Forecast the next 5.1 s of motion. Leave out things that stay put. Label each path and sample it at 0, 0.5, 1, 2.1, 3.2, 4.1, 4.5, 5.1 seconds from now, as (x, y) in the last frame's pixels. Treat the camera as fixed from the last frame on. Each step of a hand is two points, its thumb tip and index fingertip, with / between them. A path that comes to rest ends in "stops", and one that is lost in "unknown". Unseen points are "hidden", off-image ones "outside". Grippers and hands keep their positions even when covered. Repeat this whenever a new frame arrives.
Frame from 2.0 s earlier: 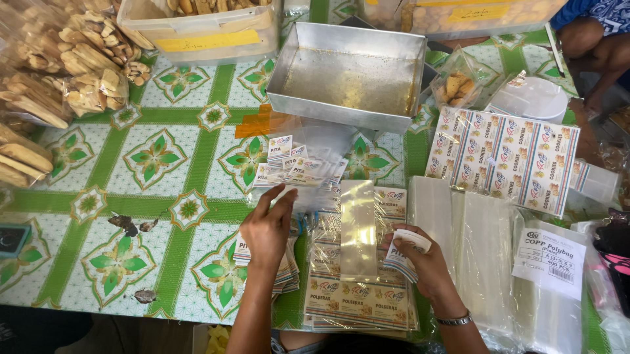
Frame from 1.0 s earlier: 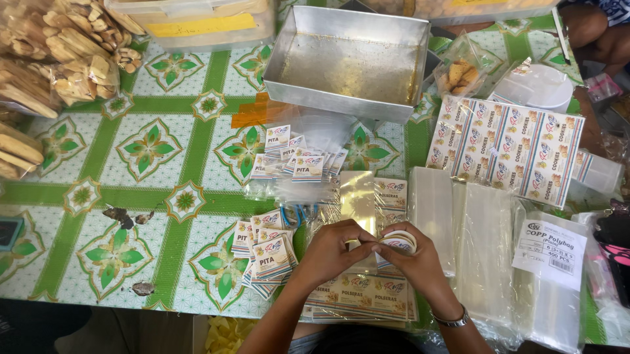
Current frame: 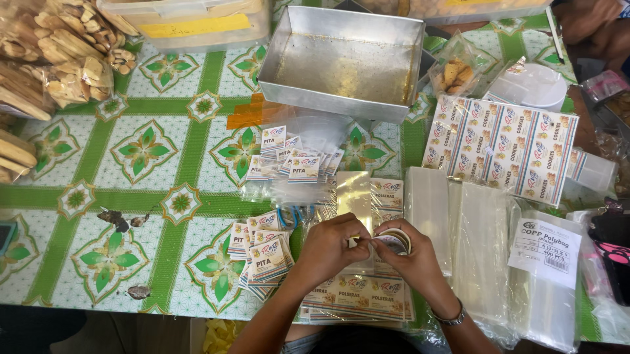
curled stack of PITA labels: (393, 242) (398, 239) (408, 235) (395, 234) hidden (378, 233) (399, 234) (397, 246)
clear plastic bag: (354, 213) (354, 213) (354, 213) (354, 213) (354, 213) (354, 213) (353, 226) (295, 169)
PITA sticker label: (378, 240) (374, 229) (367, 224) (358, 230) (352, 229) (353, 227) (352, 231) (295, 165)
crumpled yellow backing paper: (352, 242) (344, 235) (336, 228) (323, 240) hidden hidden hidden hidden
left hand: (365, 250)/(363, 240) (367, 236)/(361, 229) (334, 220)/(334, 219) (343, 235)/(342, 233) (338, 215)/(330, 202) (350, 268)/(348, 261) (349, 260)/(336, 254) (280, 195)/(279, 182)
right hand: (375, 246)/(379, 232) (375, 236)/(385, 215) (389, 231)/(400, 215) (376, 233)/(386, 227) (367, 242)/(362, 221) (365, 236)/(373, 209) (387, 233)/(386, 217) (385, 242)/(380, 232)

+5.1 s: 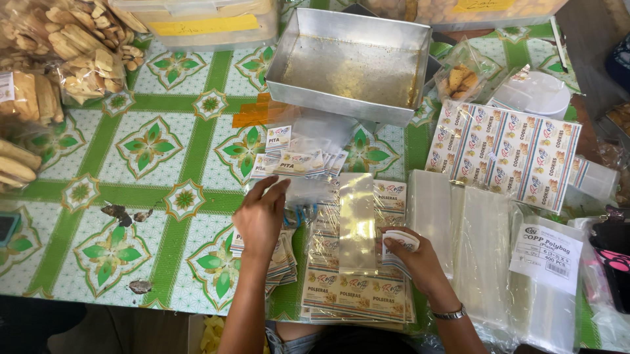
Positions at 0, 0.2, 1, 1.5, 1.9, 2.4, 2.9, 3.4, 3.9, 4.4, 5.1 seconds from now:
curled stack of PITA labels: (399, 247) (401, 244) (394, 244) (394, 243) (417, 244) (397, 247) (404, 242) (425, 244) (403, 238) (383, 236) hidden
PITA sticker label: hidden hidden (383, 245) (375, 245) (379, 233) (376, 236) (381, 234) (395, 232) (369, 231) (355, 231) (355, 232)
crumpled yellow backing paper: hidden hidden (350, 239) (352, 241) (346, 232) (353, 235) (359, 237) (302, 235) (336, 237) hidden hidden
left hand: (284, 193)/(284, 180) (321, 209)/(313, 194) (373, 244)/(370, 241) (367, 253)/(365, 242) (359, 235)/(357, 227) (369, 239)/(365, 231) (369, 243)/(368, 237) (320, 226)/(314, 224) (353, 237)/(350, 232) (342, 236)/(337, 236) (342, 230)/(340, 227)
right hand: (387, 242)/(382, 233) (388, 239)/(387, 229) (379, 244)/(378, 239) (377, 249)/(377, 240) (395, 235)/(407, 221) (379, 243)/(397, 218) (385, 240)/(405, 225) (410, 237)/(423, 226) (380, 239)/(396, 226) (367, 240)/(383, 228) (364, 244)/(367, 217)

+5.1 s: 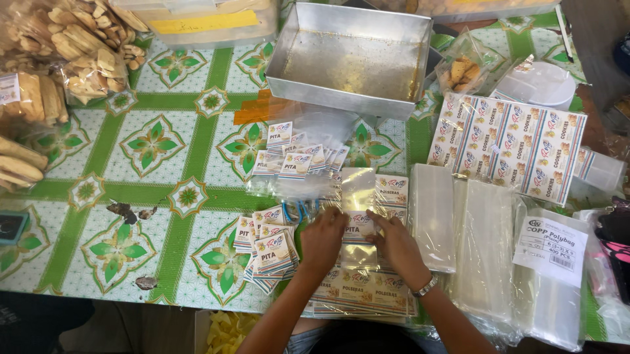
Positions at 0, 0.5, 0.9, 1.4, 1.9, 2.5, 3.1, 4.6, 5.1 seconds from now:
curled stack of PITA labels: hidden hidden (419, 226) (400, 236) (396, 240) (397, 238) (396, 236) (407, 228) (421, 233)
clear plastic bag: (358, 217) (358, 217) (314, 183) (311, 155) stops
PITA sticker label: (357, 226) (312, 152) stops
PITA sticker label: hidden hidden hidden hidden (387, 240) (385, 242) (381, 236) (380, 225) (389, 225)
crumpled yellow backing paper: hidden hidden hidden (313, 219) (353, 237) (350, 234) (350, 235) (352, 225) (334, 235)
left hand: (344, 225)/(343, 222) (352, 267)/(351, 262) (286, 200)/(289, 198) (330, 212)/(328, 204) (375, 242)/(370, 238) (374, 240)/(375, 238) (371, 241)/(373, 238) (364, 231)/(362, 225) (357, 239)/(343, 229)
right hand: (367, 239)/(369, 212) (367, 245)/(371, 210) (408, 217)/(405, 198) (387, 232)/(384, 220) (376, 245)/(384, 236) (380, 239)/(385, 230) (380, 240)/(383, 231) (388, 229)/(403, 212) (404, 228)/(416, 214)

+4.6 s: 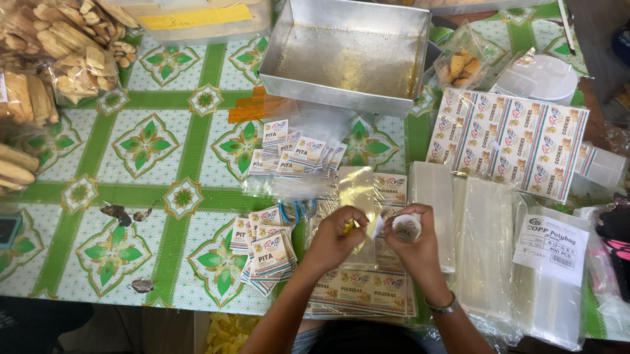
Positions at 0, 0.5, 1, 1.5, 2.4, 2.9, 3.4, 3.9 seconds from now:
curled stack of PITA labels: (406, 228) (419, 233) (399, 228) (381, 228) hidden hidden (403, 229) (398, 235)
clear plastic bag: (356, 213) (356, 213) (356, 213) (356, 213) (356, 213) (357, 220) (307, 190) (304, 157)
PITA sticker label: (378, 226) (387, 225) (365, 223) (357, 224) (355, 224) (357, 225) (333, 191) (305, 152)
crumpled yellow backing paper: (349, 226) (330, 237) (330, 228) (329, 233) hidden hidden (294, 218) (284, 223)
left hand: (361, 233)/(360, 226) (354, 242)/(340, 231) (350, 227)/(345, 221) (343, 231)/(335, 225) (356, 274)/(350, 255) (361, 257)/(354, 258) (312, 208)/(313, 199) (299, 223)/(295, 204)
right hand: (386, 230)/(402, 212) (402, 228)/(415, 213) (376, 227)/(390, 217) (365, 232)/(380, 223) (360, 241)/(367, 209) (381, 231)/(368, 208) (392, 224)/(395, 199) (389, 231)/(386, 217)

